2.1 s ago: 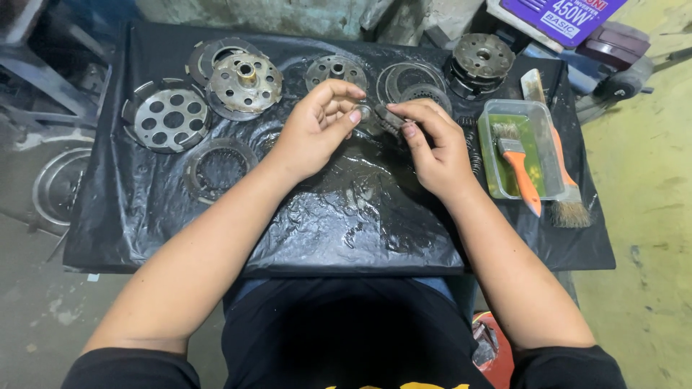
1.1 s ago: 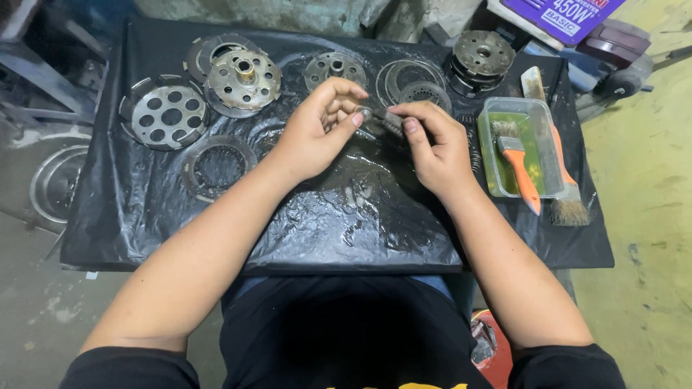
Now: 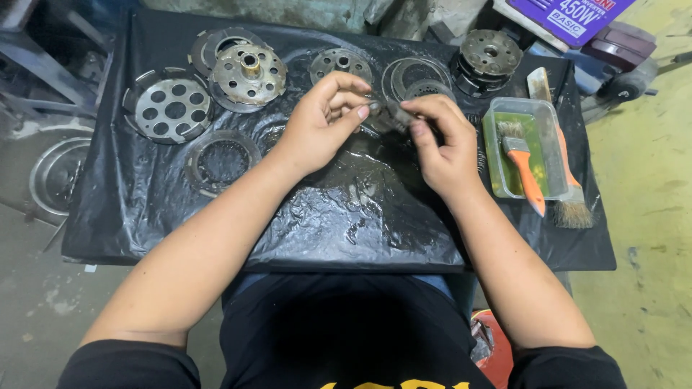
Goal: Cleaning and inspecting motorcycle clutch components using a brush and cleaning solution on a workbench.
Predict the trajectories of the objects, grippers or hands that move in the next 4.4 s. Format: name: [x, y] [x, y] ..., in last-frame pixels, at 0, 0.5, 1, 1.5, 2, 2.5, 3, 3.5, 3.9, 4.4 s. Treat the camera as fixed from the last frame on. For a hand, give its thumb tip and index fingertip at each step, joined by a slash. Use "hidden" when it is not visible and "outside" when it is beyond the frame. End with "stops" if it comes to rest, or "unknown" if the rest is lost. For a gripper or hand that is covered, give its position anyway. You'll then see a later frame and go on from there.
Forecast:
left hand: [365, 110]/[368, 85] [368, 112]/[366, 96] [370, 112]/[371, 96] stops
right hand: [417, 117]/[404, 105] [398, 127]/[397, 110] [413, 113]/[401, 99] [423, 110]/[408, 98] [425, 110]/[406, 100] [425, 112]/[405, 101] [419, 113]/[400, 103] [421, 113]/[403, 102] [421, 112]/[405, 102] [427, 112]/[407, 101]

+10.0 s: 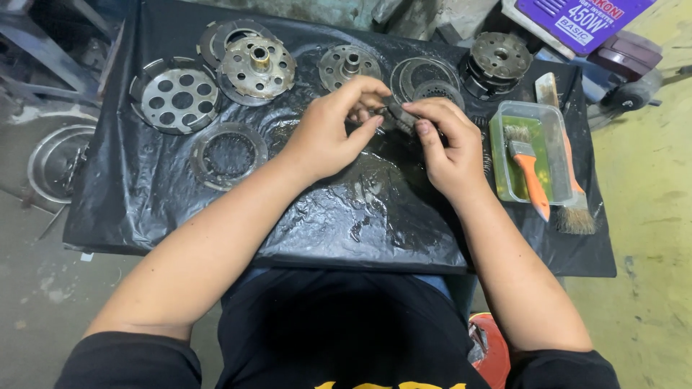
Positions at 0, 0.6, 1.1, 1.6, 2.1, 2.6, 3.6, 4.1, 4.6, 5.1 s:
small dark scrub brush: [401, 115] [411, 107] [408, 108] [400, 115] [398, 116] [433, 103] [401, 107] stops
right hand: [425, 117]/[406, 107] [431, 109]/[414, 100] [432, 111]/[413, 100] [421, 116]/[403, 106] [417, 119]/[401, 108] [455, 100]/[429, 87] [410, 123]/[405, 100] [414, 117]/[403, 97] [420, 115]/[405, 97] [421, 116]/[408, 96]

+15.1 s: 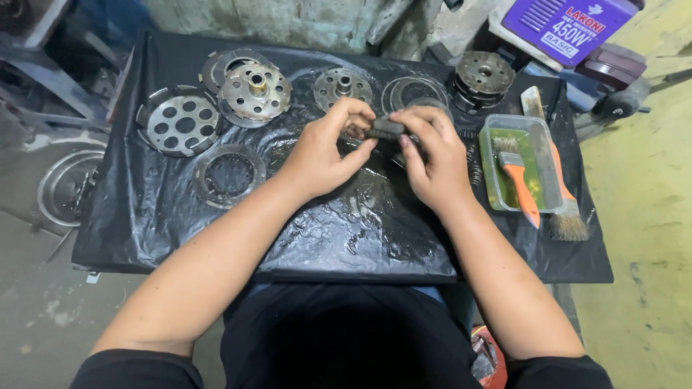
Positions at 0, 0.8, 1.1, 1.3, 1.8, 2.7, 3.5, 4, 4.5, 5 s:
small dark scrub brush: [387, 129] [405, 117] [406, 117] [407, 118] [400, 121] [396, 119] [387, 125] [391, 123] [386, 129] [383, 131]
left hand: [371, 140]/[371, 115] [370, 137]/[372, 115] [369, 131]/[372, 111] [367, 127]/[373, 111] [371, 134]/[375, 104] [367, 139]/[371, 99] [370, 144]/[376, 108] [369, 142]/[371, 112] [368, 145]/[367, 120] [370, 146]/[367, 125]
right hand: [406, 132]/[394, 116] [421, 127]/[413, 109] [422, 128]/[414, 110] [423, 128]/[415, 110] [414, 131]/[406, 113] [411, 128]/[403, 111] [406, 132]/[396, 116] [407, 130]/[399, 112] [404, 135]/[394, 118] [403, 135]/[389, 119]

